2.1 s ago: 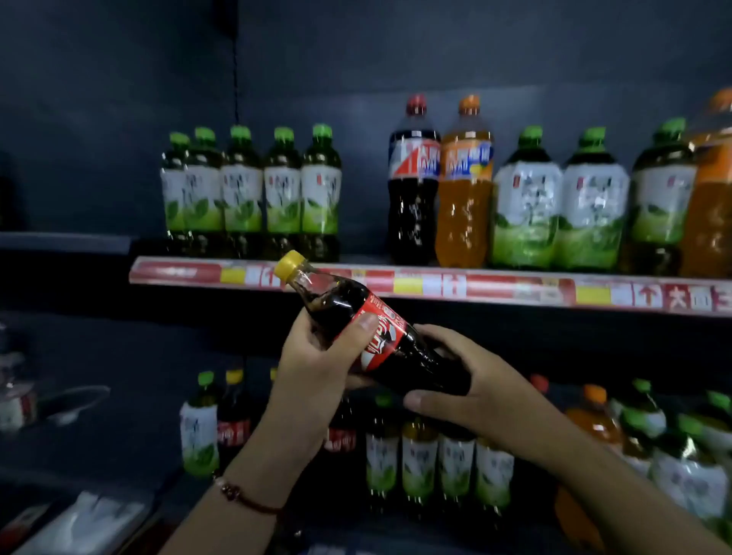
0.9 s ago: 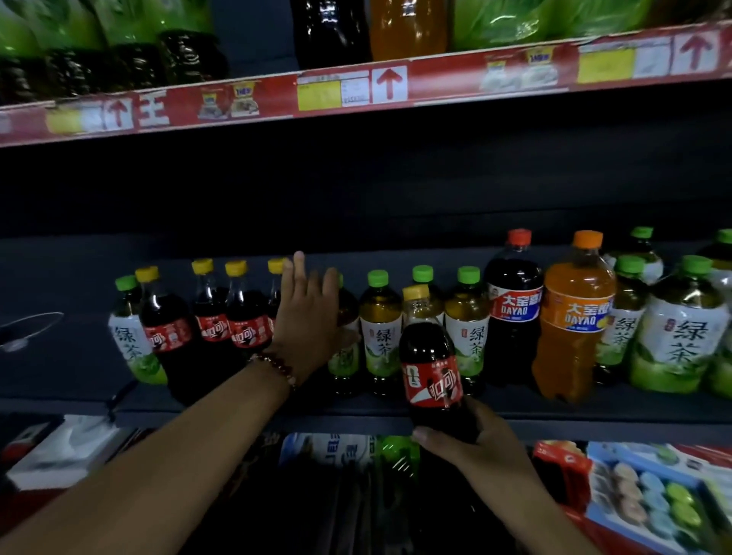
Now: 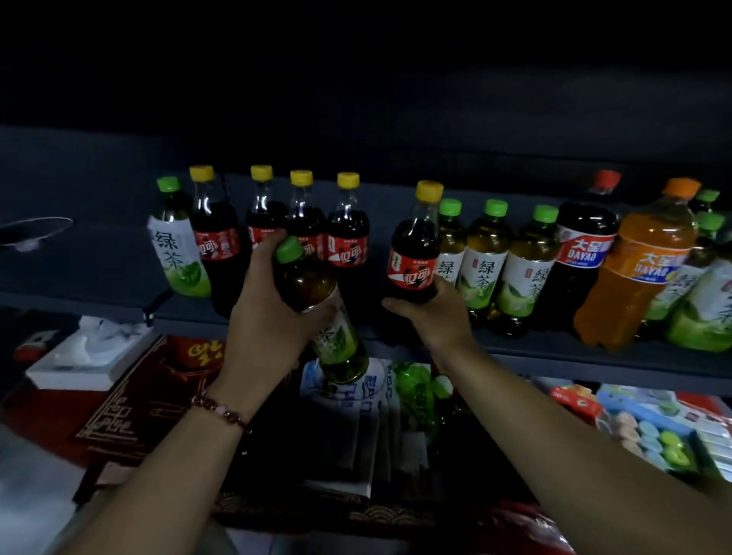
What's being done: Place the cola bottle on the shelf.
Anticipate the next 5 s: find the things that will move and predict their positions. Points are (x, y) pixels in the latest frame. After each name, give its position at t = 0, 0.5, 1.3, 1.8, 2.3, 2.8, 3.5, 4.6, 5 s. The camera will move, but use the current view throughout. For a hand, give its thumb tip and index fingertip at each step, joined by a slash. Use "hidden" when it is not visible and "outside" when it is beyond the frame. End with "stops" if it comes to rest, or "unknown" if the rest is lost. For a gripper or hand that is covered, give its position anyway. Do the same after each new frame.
small cola bottle with yellow cap: (413, 261) (391, 251) (384, 237) stops
small green tea bottle: (321, 311) (324, 316) outside outside outside stops
large Dayao cola bottle with red cap: outside outside outside outside outside outside outside (495, 267) (530, 309)
right hand: (382, 302)/(399, 278) (365, 289)/(384, 264) outside outside outside outside unknown

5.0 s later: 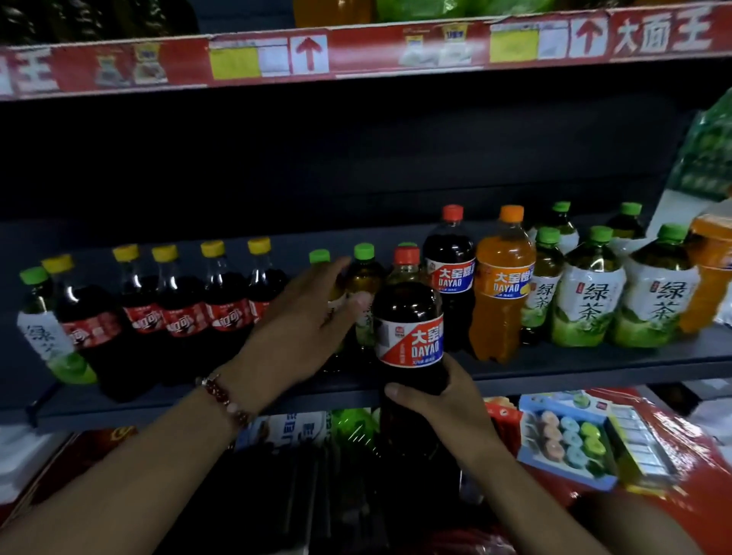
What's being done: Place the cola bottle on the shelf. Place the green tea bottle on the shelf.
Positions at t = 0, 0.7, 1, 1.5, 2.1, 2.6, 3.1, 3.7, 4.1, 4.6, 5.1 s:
large Dayao cola bottle with red cap: (409, 341) (483, 314) (452, 293) (415, 295) (399, 255) stops
small green tea bottle: (396, 307) (411, 318) (337, 339) (299, 359) (293, 309) outside outside outside stops
small green tea bottle: (365, 295) (365, 295) (365, 295) (365, 295) (365, 295) (365, 295) (365, 295) (365, 295) (365, 295) (358, 311) (355, 344)
left hand: (367, 294)/(354, 249) (422, 331)/(405, 262) (357, 356)/(318, 288) (308, 361)/(256, 304) (289, 303)/(224, 222) outside outside outside (286, 287)/(286, 247) (319, 315)/(318, 266) (379, 348)/(361, 282)
right hand: (385, 395)/(404, 353) (454, 347)/(473, 317) (419, 341)/(436, 310) (396, 326)/(433, 301) (312, 386)/(321, 330) (162, 10)/outside outside (204, 9)/outside (342, 279)/(329, 237) (359, 284)/(337, 266) (345, 256)/(319, 223)

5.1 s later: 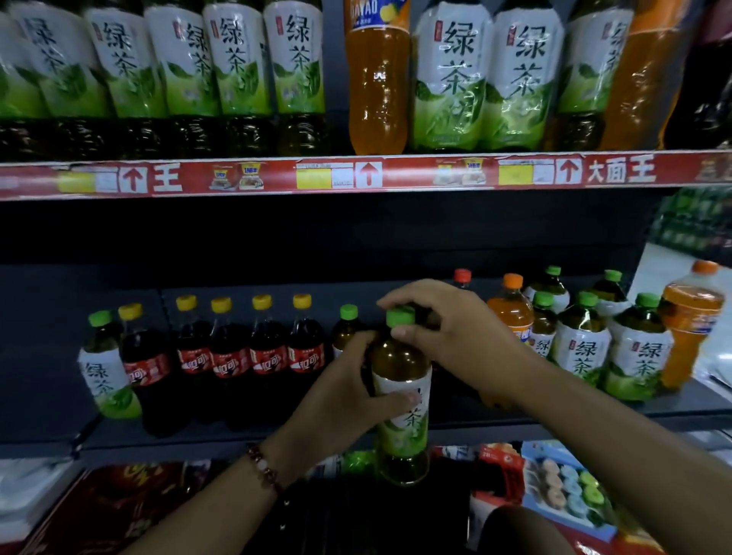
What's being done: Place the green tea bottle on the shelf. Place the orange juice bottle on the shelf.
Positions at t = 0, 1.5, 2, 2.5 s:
small green tea bottle: (400, 395) outside outside outside
Dayao orange drink bottle: (379, 59) (379, 59) (388, 45) (417, 60)
left hand: (415, 397)/(399, 343) (360, 80)/outside (348, 81)/outside (428, 24)/outside
right hand: (394, 326)/(375, 300) outside outside outside

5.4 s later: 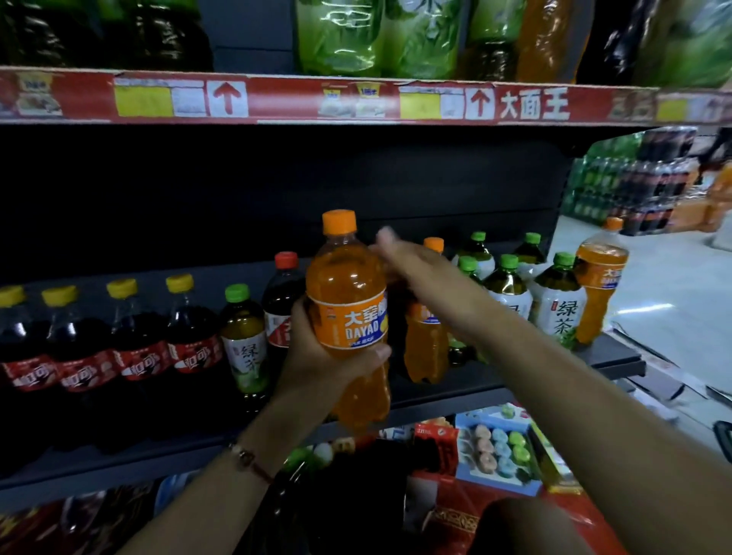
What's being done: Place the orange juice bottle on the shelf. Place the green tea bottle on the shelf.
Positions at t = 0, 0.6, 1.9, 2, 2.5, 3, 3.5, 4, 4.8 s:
Dayao orange drink bottle: (349, 320) (412, 329) (402, 306) stops
small green tea bottle: (246, 352) (246, 352) (246, 352) (246, 352) (249, 364) (240, 392) (155, 158) outside outside
left hand: (383, 352)/(322, 286) (418, 346)/(393, 266) (212, 370)/(194, 287) (210, 370)/(194, 292) (203, 371)/(193, 296) (262, 419)/(223, 335) (156, 141)/(110, 80) outside outside
right hand: (377, 236)/(361, 250) (402, 318)/(408, 285) (225, 323)/(225, 271) (222, 318)/(227, 281) (233, 347)/(222, 330) (186, 322)/(189, 303) (118, 243)/(146, 154) outside outside

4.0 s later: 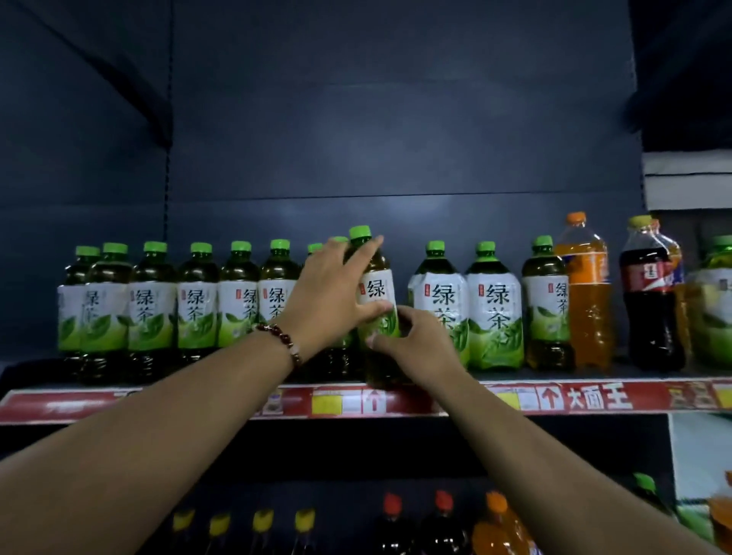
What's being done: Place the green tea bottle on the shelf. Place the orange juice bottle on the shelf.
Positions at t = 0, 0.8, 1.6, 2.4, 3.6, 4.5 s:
Dayao orange drink bottle: (584, 292) (584, 292) (584, 292) (590, 293) outside outside
left hand: (395, 304)/(378, 229) (428, 333)/(423, 284) (537, 303)/(508, 251) (573, 302)/(561, 247) outside outside/(593, 517)
right hand: (368, 341)/(376, 328) (446, 352)/(444, 305) (575, 242)/(595, 219) (583, 259)/(598, 240) outside outside

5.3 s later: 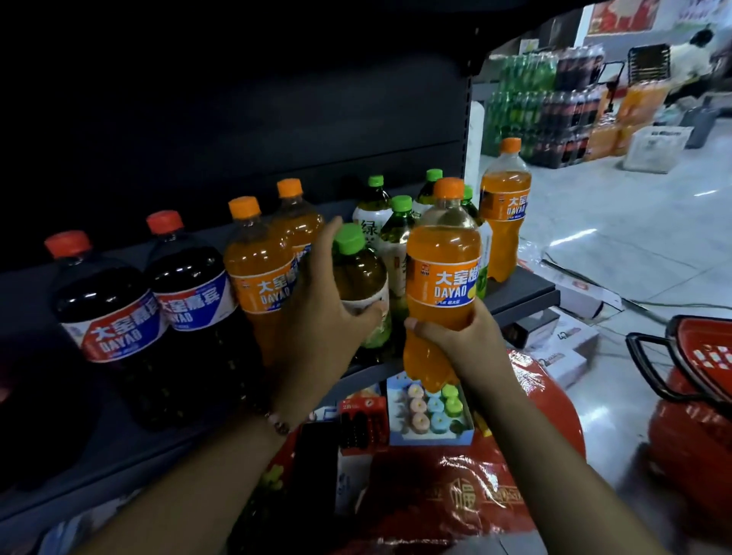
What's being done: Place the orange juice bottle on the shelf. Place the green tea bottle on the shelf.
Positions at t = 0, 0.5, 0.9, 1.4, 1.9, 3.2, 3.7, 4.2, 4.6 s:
Dayao orange drink bottle: (441, 284) (413, 272) (384, 263) (385, 256) (374, 245) (374, 245) (374, 245) (374, 245) hidden
small green tea bottle: (359, 295) (232, 372) (199, 374) (213, 377) (213, 375) outside hidden hidden outside
left hand: (387, 305)/(338, 221) (289, 358)/(214, 274) (273, 368)/(195, 282) (284, 368)/(214, 282) (277, 355)/(180, 271) outside outside unknown
right hand: (408, 322)/(439, 291) (351, 320)/(384, 293) (329, 312)/(374, 273) (345, 322)/(388, 291) (278, 434)/(292, 363) outside outside outside outside

